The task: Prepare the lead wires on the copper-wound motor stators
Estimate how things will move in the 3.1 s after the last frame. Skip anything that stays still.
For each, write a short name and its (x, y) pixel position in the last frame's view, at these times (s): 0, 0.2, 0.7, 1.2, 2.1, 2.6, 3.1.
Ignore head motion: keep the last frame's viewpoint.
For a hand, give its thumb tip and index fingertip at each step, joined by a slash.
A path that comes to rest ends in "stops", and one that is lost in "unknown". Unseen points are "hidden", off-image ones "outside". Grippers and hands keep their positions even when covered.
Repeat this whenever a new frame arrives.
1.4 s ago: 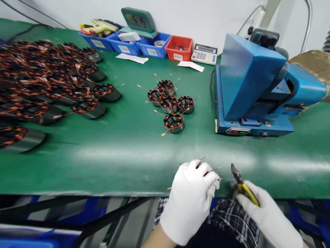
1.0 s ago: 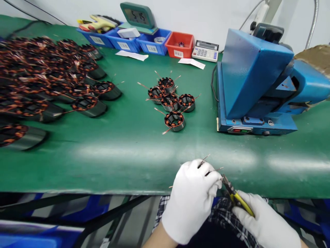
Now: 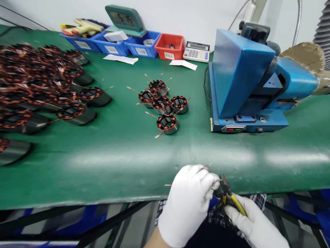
yellow-handled cutting pliers: (227, 192) (227, 193) (233, 195) (230, 193) (242, 187) (249, 201) hidden
copper-wound motor stator: (202, 185) (202, 185) (201, 183) (203, 188) (202, 187) (191, 178) (201, 183)
left hand: (207, 184)/(216, 186) (208, 183)/(215, 185) (213, 181)/(219, 175) (211, 186)/(219, 187) (212, 183)/(219, 184) (206, 190)/(199, 188) (210, 188)/(217, 181)
right hand: (226, 206)/(222, 194) (225, 210)/(222, 196) (231, 203)/(228, 198) (226, 202)/(219, 196) (238, 196)/(233, 192) (240, 209)/(226, 199) unknown

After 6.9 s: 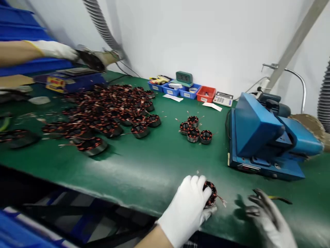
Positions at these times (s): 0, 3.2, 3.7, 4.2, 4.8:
copper-wound motor stator: (207, 194) (234, 198) (231, 207) (230, 206) (227, 206)
left hand: (214, 208)/(207, 195) (238, 197)/(247, 191) (239, 204)/(241, 204) (233, 205)/(233, 209) (232, 208)/(233, 213)

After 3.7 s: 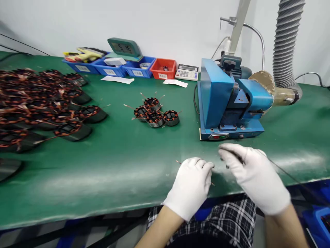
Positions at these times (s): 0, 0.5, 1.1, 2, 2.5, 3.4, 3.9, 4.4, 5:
copper-wound motor stator: (200, 178) (199, 178) (197, 179) (197, 180) (196, 180) (196, 180) (195, 184) (187, 181) (192, 177)
left hand: (208, 173)/(211, 171) (203, 175)/(204, 178) (202, 178)/(204, 181) (199, 183)/(205, 183) (201, 181)/(206, 183) (202, 181)/(206, 183) (203, 183)/(203, 185) (199, 181)/(205, 171) (197, 179)/(200, 182)
right hand: (225, 154)/(223, 149) (214, 177)/(209, 167) (208, 173)/(209, 177) (211, 178)/(212, 191) (208, 180)/(213, 189) (210, 177)/(210, 197) (209, 180)/(207, 183) (220, 175)/(217, 180) (210, 178)/(205, 168)

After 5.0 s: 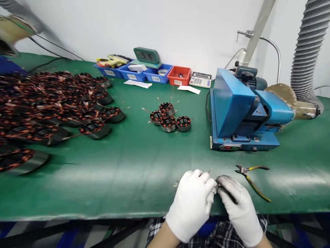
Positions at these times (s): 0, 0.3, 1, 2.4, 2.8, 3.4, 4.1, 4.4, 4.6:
left hand: (208, 190)/(211, 194) (208, 195)/(211, 198) (207, 196)/(214, 197) (209, 194)/(213, 196) (208, 189)/(212, 178) (206, 193)/(210, 194) (207, 196)/(210, 198) stops
right hand: (222, 191)/(217, 180) (218, 187)/(216, 198) (217, 195)/(221, 210) (221, 192)/(216, 197) (236, 191)/(240, 209) (214, 191)/(214, 195) (215, 189)/(219, 204) (216, 199)/(217, 194) (214, 192)/(219, 212)

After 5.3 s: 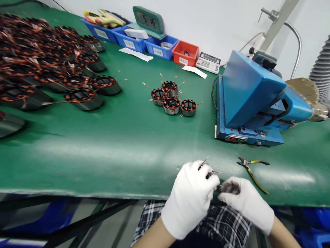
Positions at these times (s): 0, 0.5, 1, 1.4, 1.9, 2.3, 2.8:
yellow-handled cutting pliers: (249, 167) (249, 167) (249, 167) (249, 168) (228, 200) (231, 198) (232, 206)
copper-wound motor stator: (204, 179) (203, 179) (202, 180) (202, 179) (200, 182) (199, 183) (200, 187)
left hand: (209, 185)/(214, 187) (209, 185)/(214, 186) (208, 186)/(214, 188) (210, 185)/(218, 185) (212, 185)/(219, 188) (212, 187)/(219, 189) (215, 185)/(222, 185)
right hand: (217, 191)/(220, 195) (217, 191)/(218, 195) (246, 179)/(247, 188) (248, 171)/(254, 164) (228, 216)/(220, 202) (230, 205)/(225, 201) (227, 222)/(221, 210)

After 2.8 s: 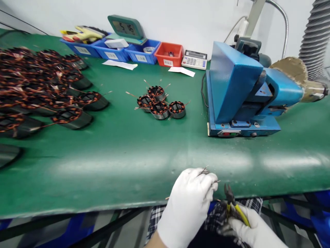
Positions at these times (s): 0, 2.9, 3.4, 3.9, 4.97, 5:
yellow-handled cutting pliers: (232, 202) (235, 191) (237, 192) (240, 194) (232, 193) (234, 193)
copper-wound motor stator: (201, 186) (190, 169) (190, 169) (200, 176) (203, 185) (203, 185)
right hand: (225, 220)/(221, 208) (231, 200)/(228, 194) unknown

